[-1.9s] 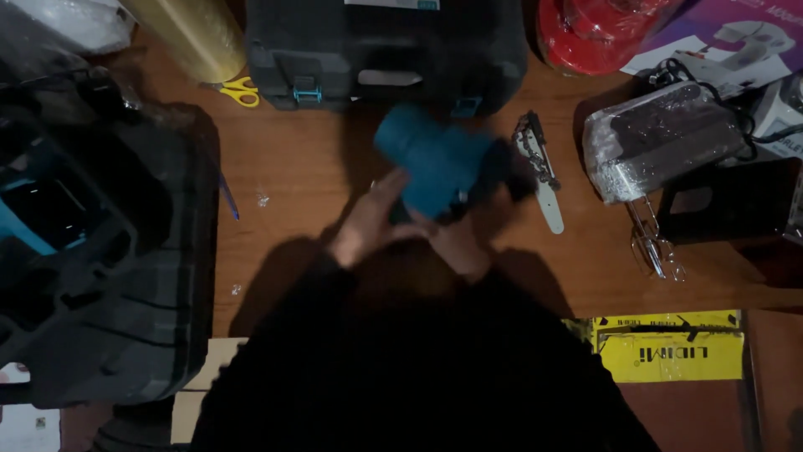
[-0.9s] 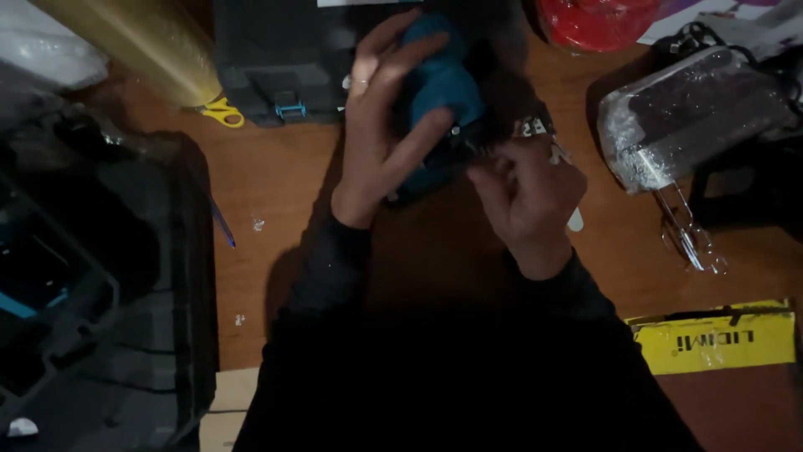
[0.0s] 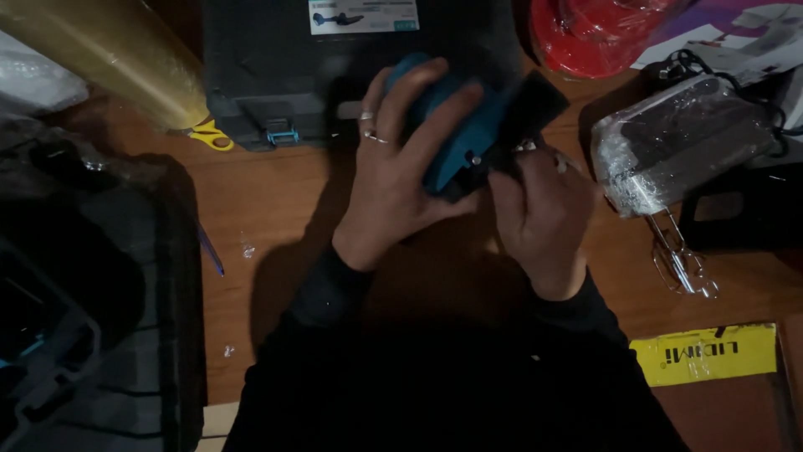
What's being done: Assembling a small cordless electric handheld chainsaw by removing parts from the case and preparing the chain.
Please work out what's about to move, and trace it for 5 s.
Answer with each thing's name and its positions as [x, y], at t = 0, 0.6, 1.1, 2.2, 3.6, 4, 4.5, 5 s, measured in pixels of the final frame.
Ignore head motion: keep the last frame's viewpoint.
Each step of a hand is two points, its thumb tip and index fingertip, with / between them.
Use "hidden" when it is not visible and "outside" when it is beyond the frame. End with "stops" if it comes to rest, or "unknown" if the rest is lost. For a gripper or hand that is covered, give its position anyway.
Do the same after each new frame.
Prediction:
teal cordless chainsaw body: [464, 131] [472, 128] [463, 130] [428, 121] [408, 116] [411, 113] [415, 114] [418, 117]
left hand: [486, 188]/[470, 97] [492, 185]/[477, 98] [481, 193]/[482, 117] [466, 180]/[456, 107] [448, 180]/[436, 96] [445, 177]/[436, 95] [446, 177]/[442, 98] [457, 182]/[448, 105]
right hand: [493, 168]/[515, 171] [529, 151]/[516, 134] [517, 161]/[498, 129] [478, 133]/[494, 150] [482, 160]/[493, 147] [499, 145]/[484, 135] [470, 164]/[489, 150] [473, 167]/[490, 138]

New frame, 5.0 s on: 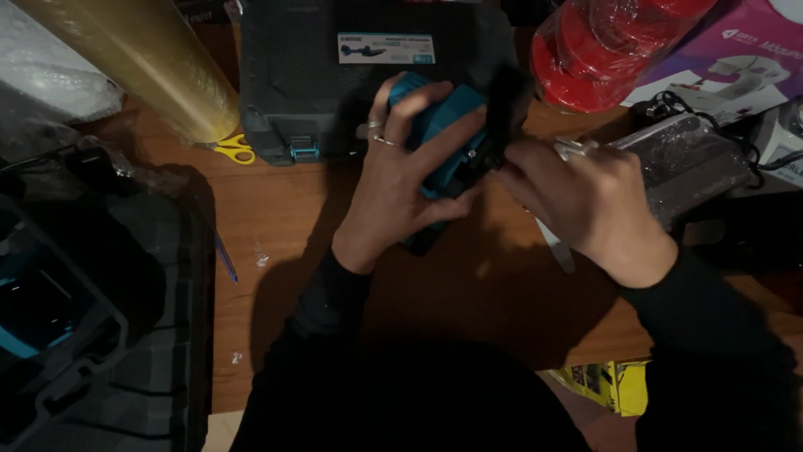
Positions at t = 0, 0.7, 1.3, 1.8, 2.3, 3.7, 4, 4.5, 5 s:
teal cordless chainsaw body: [452, 134] [461, 136] [462, 138] [467, 139] [468, 140] [456, 146] [450, 144] stops
left hand: [483, 196]/[481, 124] [482, 193]/[486, 118] [484, 195]/[470, 101] [481, 197]/[473, 101] [482, 197]/[474, 102] [473, 205]/[474, 123] [476, 204]/[467, 122] stops
right hand: [500, 181]/[517, 155] [509, 177]/[529, 154] [496, 186]/[523, 166] [508, 179]/[537, 162] [512, 189]/[531, 176] [490, 189]/[514, 163] [488, 198]/[514, 165] stops

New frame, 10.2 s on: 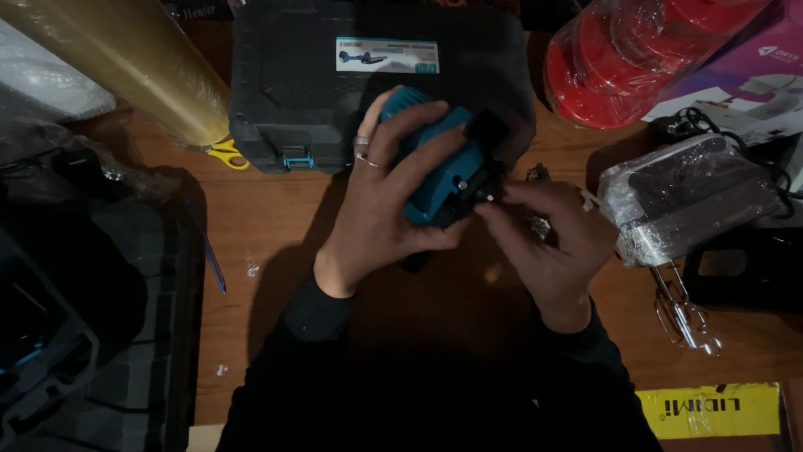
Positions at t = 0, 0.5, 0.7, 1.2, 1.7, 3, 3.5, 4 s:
teal cordless chainsaw body: [443, 158] [443, 158] [441, 158] [440, 158] [438, 158] [441, 165] [441, 167] [447, 176]
left hand: [472, 224]/[460, 141] [470, 219]/[460, 140] [472, 221]/[461, 142] [472, 219]/[457, 140] [469, 218]/[455, 141] [466, 225]/[448, 152] [467, 229]/[452, 152] [470, 243]/[464, 158]
right hand: [483, 203]/[511, 183] [487, 202]/[510, 189] [486, 203]/[508, 194] [481, 202]/[504, 196] [481, 202]/[501, 198] [511, 224]/[529, 207] [509, 237]/[518, 225] [472, 227]/[512, 195]

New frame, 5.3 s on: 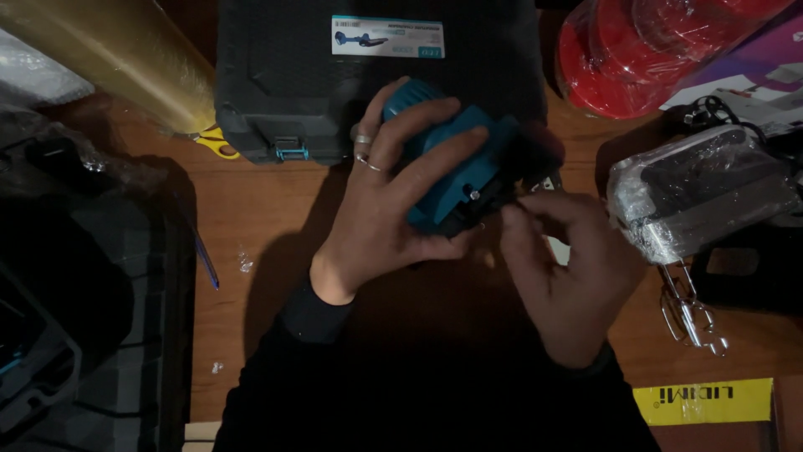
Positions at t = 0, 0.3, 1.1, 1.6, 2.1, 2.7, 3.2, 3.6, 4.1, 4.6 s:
teal cordless chainsaw body: [462, 161] [459, 162] [457, 162] [457, 162] [458, 164] [454, 163] [454, 161] [450, 161] [450, 160] [442, 157]
left hand: [479, 228]/[475, 150] [477, 229]/[476, 147] [477, 228]/[472, 151] [476, 229]/[471, 151] [475, 231]/[475, 150] [474, 232]/[471, 144] [471, 227]/[469, 147] [475, 229]/[465, 148] [474, 229]/[465, 147] [473, 225]/[456, 143]
right hand: [509, 206]/[529, 198] [507, 208]/[530, 197] [499, 218]/[529, 189] [498, 214]/[524, 196] [490, 215]/[528, 199] [503, 218]/[506, 214] [484, 215]/[535, 186] [477, 220]/[507, 192] [483, 216]/[509, 207] [486, 218]/[502, 207]

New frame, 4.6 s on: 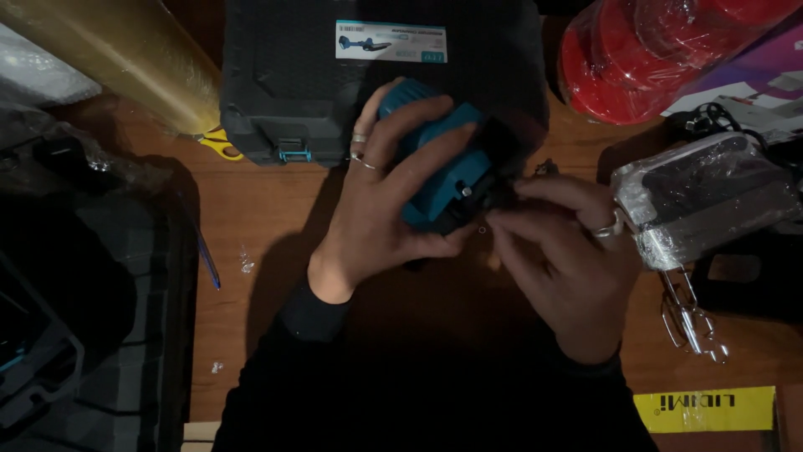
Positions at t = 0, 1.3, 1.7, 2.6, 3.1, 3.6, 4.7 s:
right hand: [491, 220]/[507, 210] [484, 232]/[498, 210] [487, 222]/[528, 179] [502, 217]/[508, 209] [502, 225]/[500, 216] [496, 212]/[525, 194] [485, 221]/[512, 187]

